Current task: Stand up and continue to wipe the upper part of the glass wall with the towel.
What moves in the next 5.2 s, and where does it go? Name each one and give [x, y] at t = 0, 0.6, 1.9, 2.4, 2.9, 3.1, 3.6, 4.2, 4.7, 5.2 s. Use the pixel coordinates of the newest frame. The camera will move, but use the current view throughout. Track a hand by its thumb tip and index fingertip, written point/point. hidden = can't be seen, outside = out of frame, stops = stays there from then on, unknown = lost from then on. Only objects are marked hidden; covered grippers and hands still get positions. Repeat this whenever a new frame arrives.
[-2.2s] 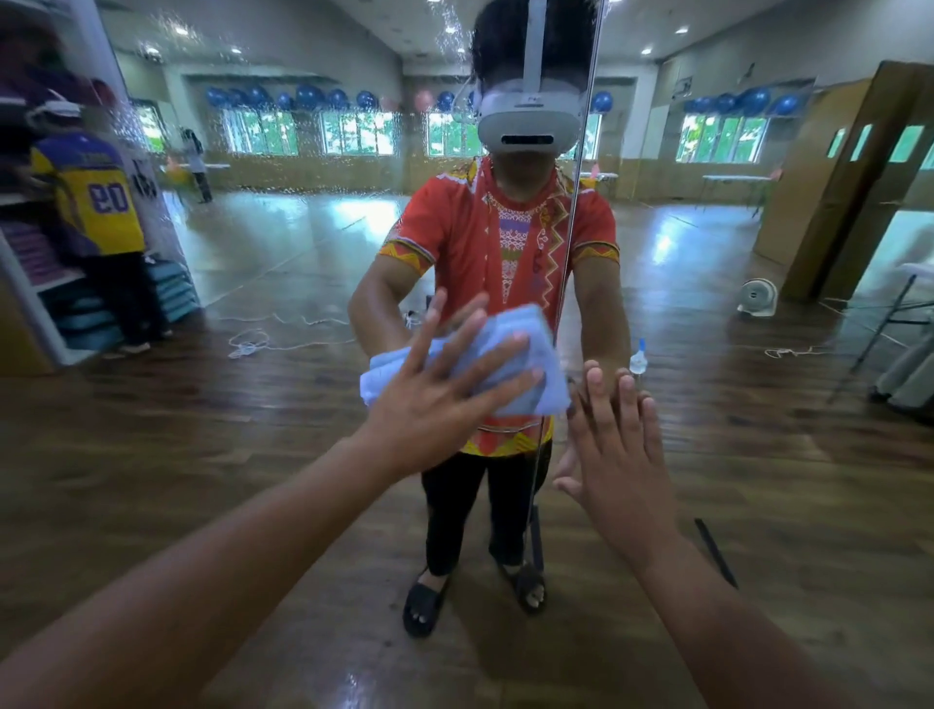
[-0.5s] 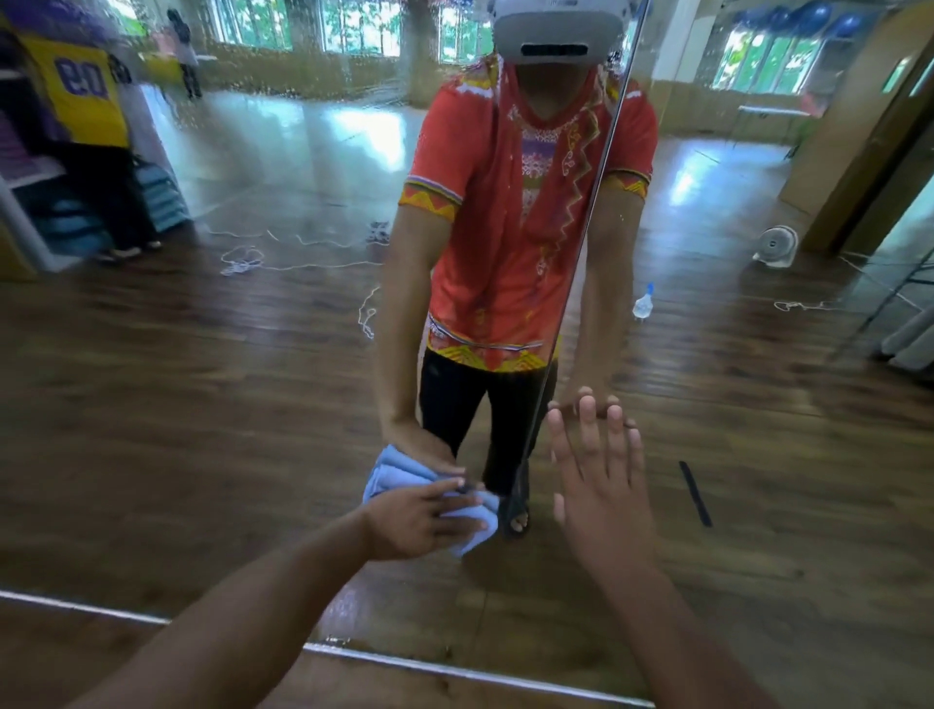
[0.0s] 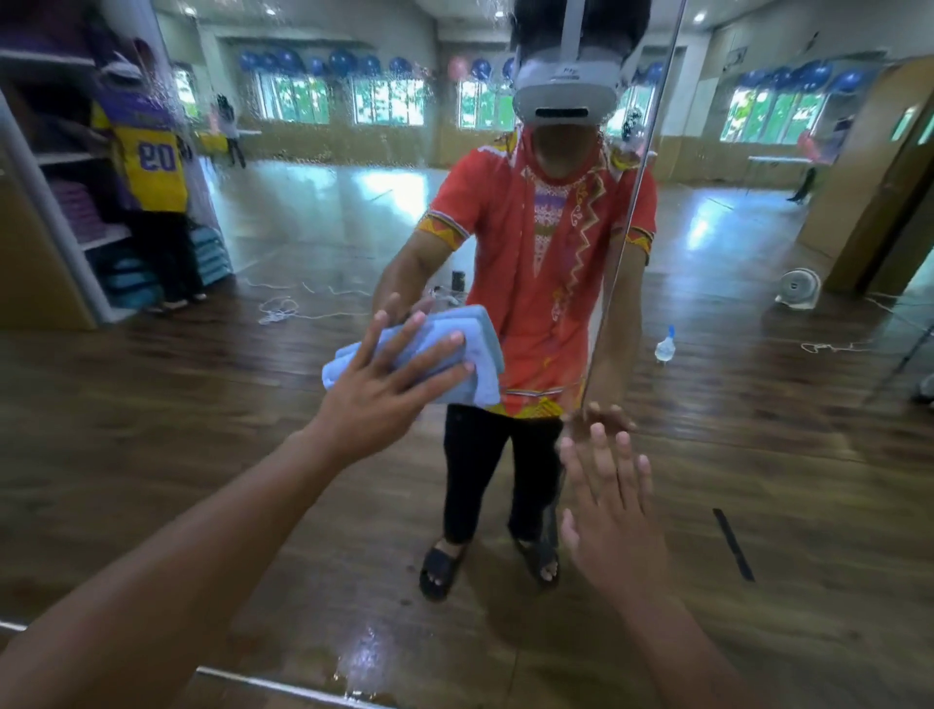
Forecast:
light blue towel: [416, 363] [395, 462] [356, 349] [345, 335] [346, 335] [335, 338] [201, 324] [90, 325] [62, 345] outside
left hand: [407, 366]/[457, 345] [405, 474]/[444, 471] [351, 357]/[392, 331] [338, 345]/[374, 311] [343, 355]/[365, 313] [329, 356]/[354, 316] [187, 341]/[210, 305] [86, 351]/[89, 301] [63, 384]/[51, 315] outside
right hand: [577, 513]/[573, 437] [514, 502]/[520, 417] [493, 463]/[498, 383] [493, 415]/[494, 334] [489, 420]/[494, 335] [468, 421]/[467, 338] [330, 388]/[322, 317] [245, 384]/[230, 308] [225, 386]/[202, 310] [77, 369]/[35, 293]

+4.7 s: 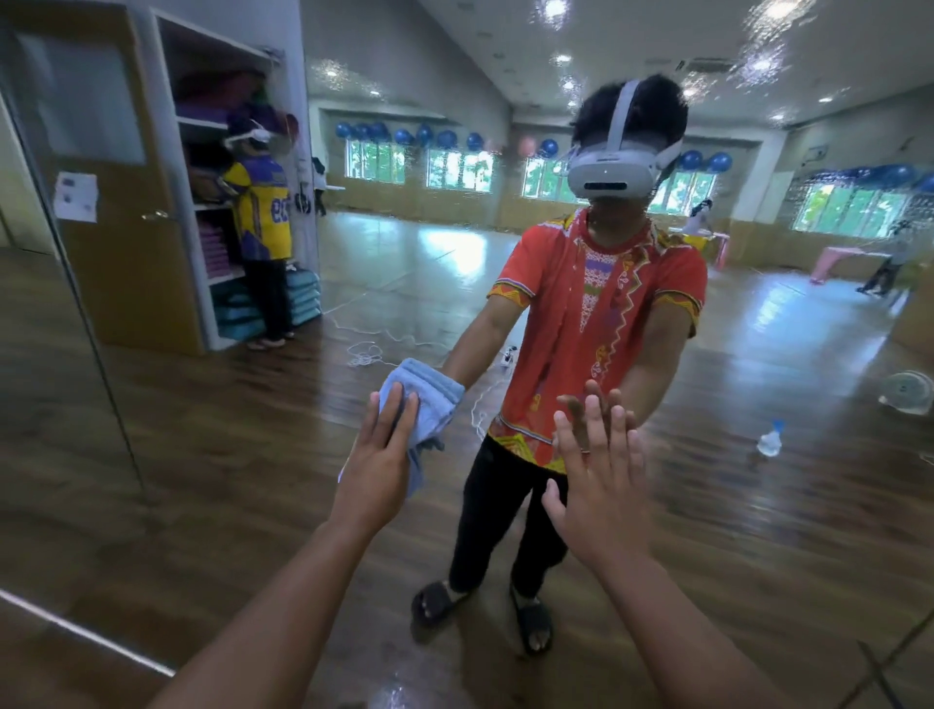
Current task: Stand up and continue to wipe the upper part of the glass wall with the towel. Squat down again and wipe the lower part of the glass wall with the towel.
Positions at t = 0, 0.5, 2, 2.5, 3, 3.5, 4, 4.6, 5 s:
light blue towel: [403, 421] [318, 391] [231, 371] [163, 349] [168, 370] [190, 439] [212, 511] [214, 526] [198, 520]
left hand: [389, 456]/[408, 395] [312, 415]/[319, 366] [232, 406]/[233, 354] [155, 376]/[175, 336] [175, 392]/[172, 349] [201, 458]/[187, 419] [223, 530]/[211, 495] [228, 543]/[213, 513] [198, 534]/[193, 503]
right hand: [559, 483]/[570, 412] [412, 445]/[409, 376] [340, 435]/[337, 369] [278, 460]/[280, 393] [296, 491]/[297, 436] [297, 503]/[294, 460] [301, 565]/[299, 530] [293, 577]/[298, 544] [295, 598]/[308, 538]

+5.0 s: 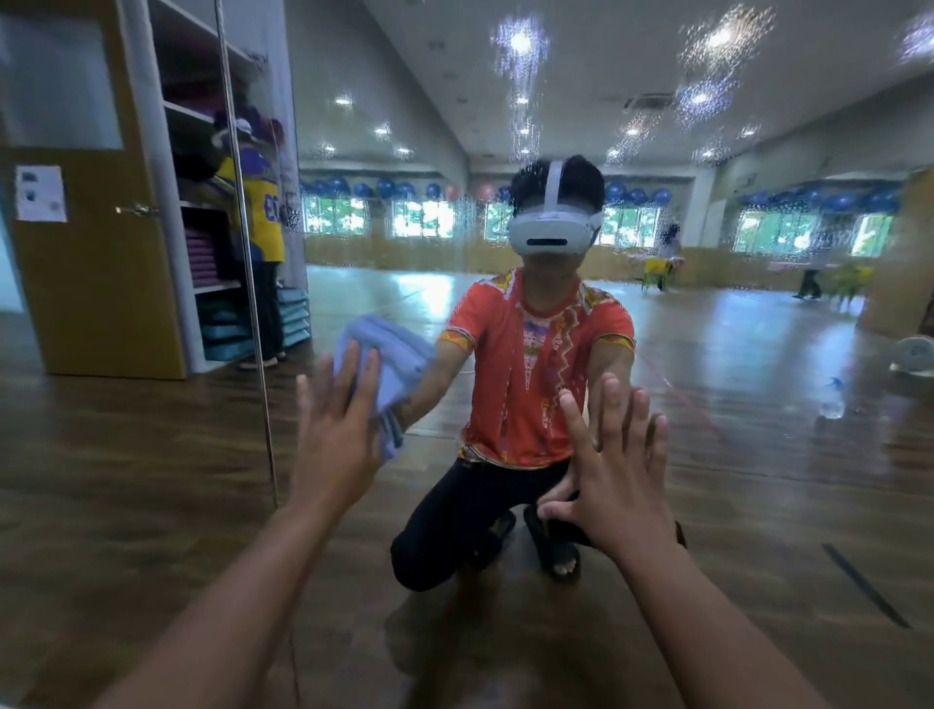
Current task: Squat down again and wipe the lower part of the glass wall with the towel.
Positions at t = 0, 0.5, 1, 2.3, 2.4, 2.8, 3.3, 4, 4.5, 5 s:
light blue towel: [372, 383] [450, 349] [353, 320] [439, 257] [440, 260] [463, 255] [483, 476] [536, 394] [432, 344] [525, 388]
left hand: [370, 412]/[366, 348] [475, 387]/[500, 337] [366, 335]/[365, 270] [482, 285]/[479, 218] [482, 284]/[477, 219] [509, 270]/[509, 209] [485, 490]/[539, 486] [551, 411]/[601, 385] [439, 343]/[462, 296] [540, 403]/[575, 367]
right hand: [539, 519]/[577, 389] [536, 528]/[574, 389] [534, 527]/[575, 389] [547, 500]/[579, 392] [564, 488]/[597, 382] [616, 505]/[653, 352] [618, 501]/[660, 349] [619, 502]/[662, 351] [619, 488]/[664, 352] [622, 501]/[657, 353]

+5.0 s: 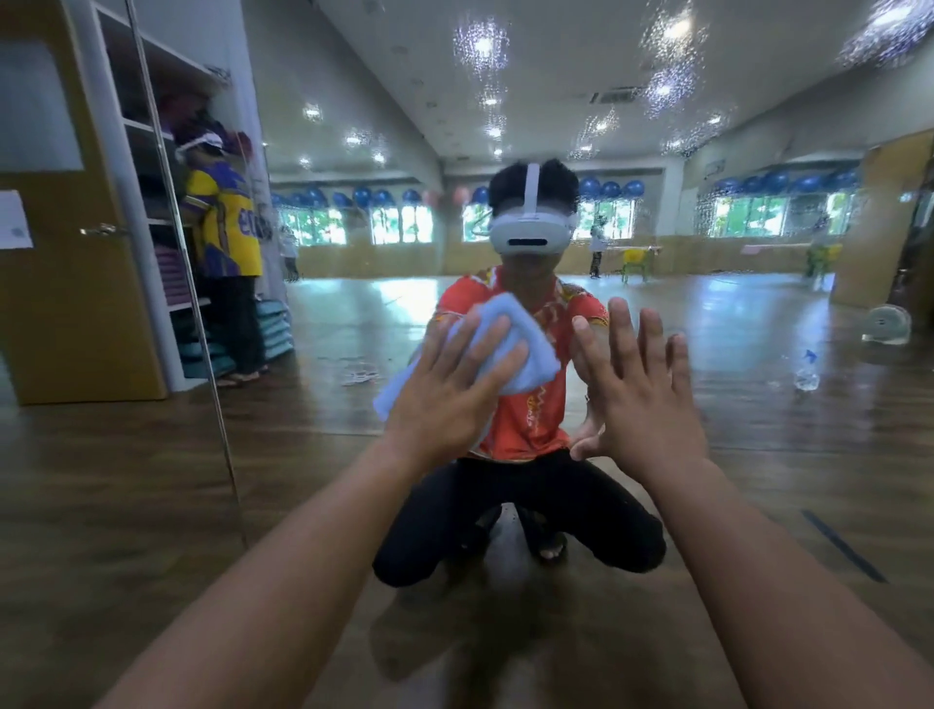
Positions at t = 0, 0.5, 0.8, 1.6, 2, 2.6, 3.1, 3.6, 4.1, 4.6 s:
light blue towel: [467, 361] [318, 314] [319, 311] [259, 402] [266, 472] [299, 519] [295, 543] [310, 637] [318, 666] [324, 678]
left hand: [485, 376]/[513, 336] [334, 307]/[314, 252] [340, 311]/[317, 259] [270, 393]/[235, 365] [278, 467]/[237, 452] [277, 504]/[241, 507] [306, 538]/[269, 522] [305, 624]/[269, 619] [309, 653]/[269, 651] [314, 665]/[279, 650]
right hand: [573, 466]/[592, 317] [568, 463]/[590, 316] [547, 438]/[575, 327] [443, 500]/[430, 383] [441, 496]/[430, 381] [442, 502]/[428, 381] [448, 558]/[421, 474] [481, 627]/[436, 528] [484, 615]/[437, 528] [479, 612]/[436, 528]

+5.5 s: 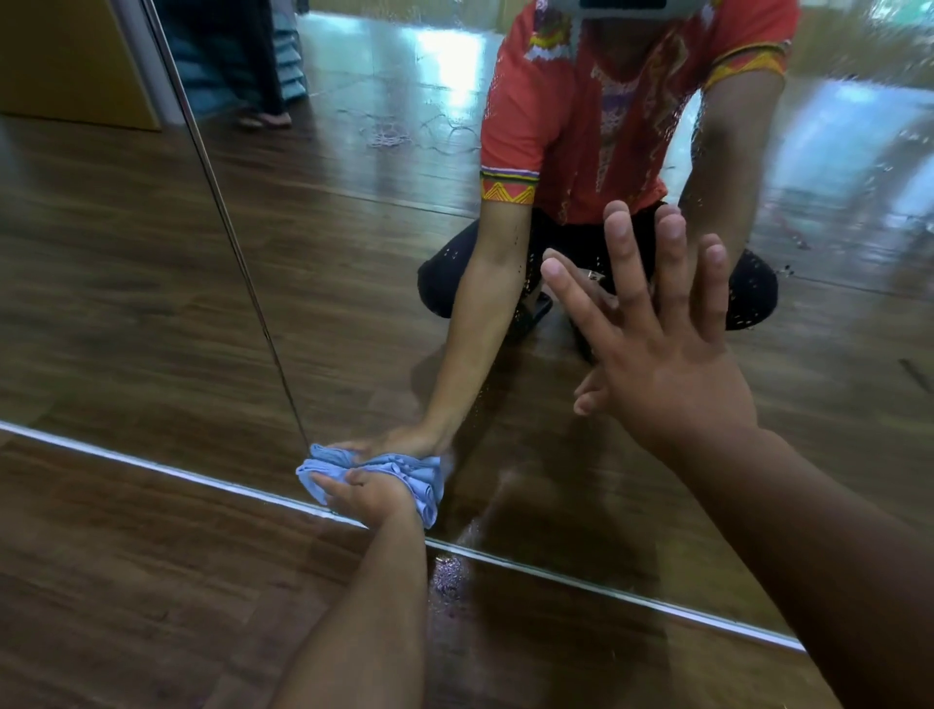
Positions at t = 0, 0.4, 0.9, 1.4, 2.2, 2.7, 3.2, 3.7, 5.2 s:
light blue towel: [369, 484] [397, 492] [384, 499] [371, 508] [414, 486] [379, 360] [415, 223] [529, 364] [650, 239]
left hand: [347, 473]/[316, 474] [376, 477]/[351, 486] [362, 490]/[337, 499] [344, 496]/[318, 501] [397, 466]/[356, 465] [387, 353]/[319, 331] [459, 247]/[430, 161] [533, 390]/[596, 386] [665, 278]/[754, 267]
right hand: [577, 376]/[572, 243] [589, 387]/[562, 248] [566, 415]/[500, 378] [569, 403]/[503, 376] [576, 431]/[499, 382] [564, 434]/[515, 366] [667, 415]/[739, 277] [696, 415]/[736, 278] [741, 459]/[809, 340]

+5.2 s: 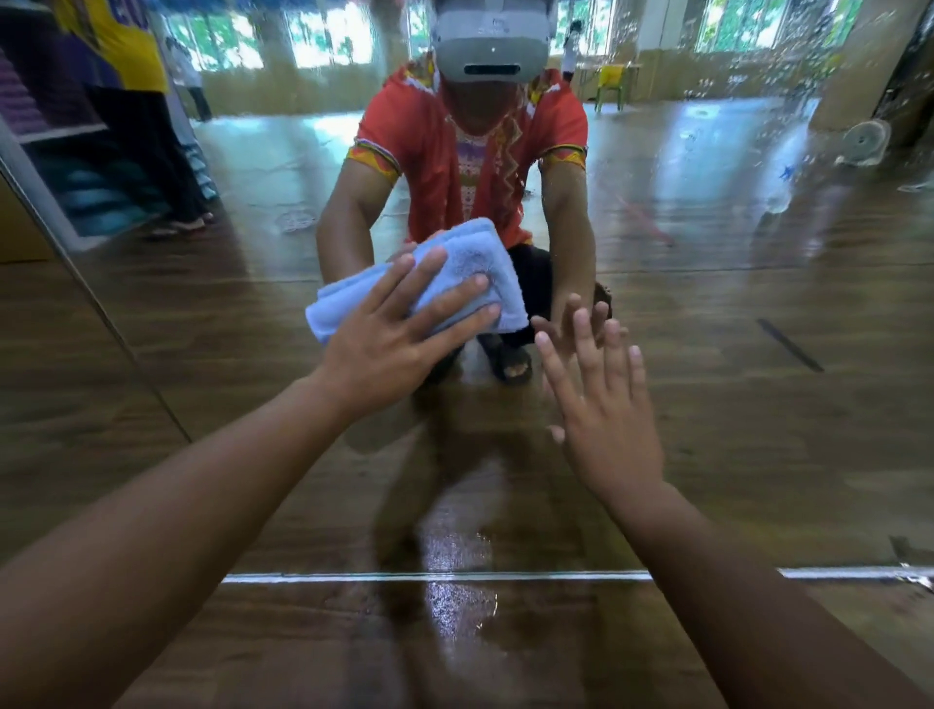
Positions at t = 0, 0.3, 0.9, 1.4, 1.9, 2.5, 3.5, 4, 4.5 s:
light blue towel: [417, 292] [429, 388] [436, 500] [393, 405] [376, 473] [387, 538] [456, 546] [431, 485] [394, 411]
left hand: [441, 315]/[482, 297] [448, 404]/[489, 396] [446, 524]/[478, 516] [398, 437]/[405, 398] [394, 478]/[346, 461] [383, 538]/[340, 542] [449, 550]/[409, 557] [424, 478]/[372, 477] [416, 425]/[359, 393]
right hand: [560, 428]/[549, 333] [541, 446]/[542, 346] [531, 446]/[542, 345] [533, 441]/[536, 352] [539, 480]/[499, 414] [543, 466]/[500, 415] [541, 460]/[499, 416] [539, 451]/[498, 415] [544, 474]/[509, 400]

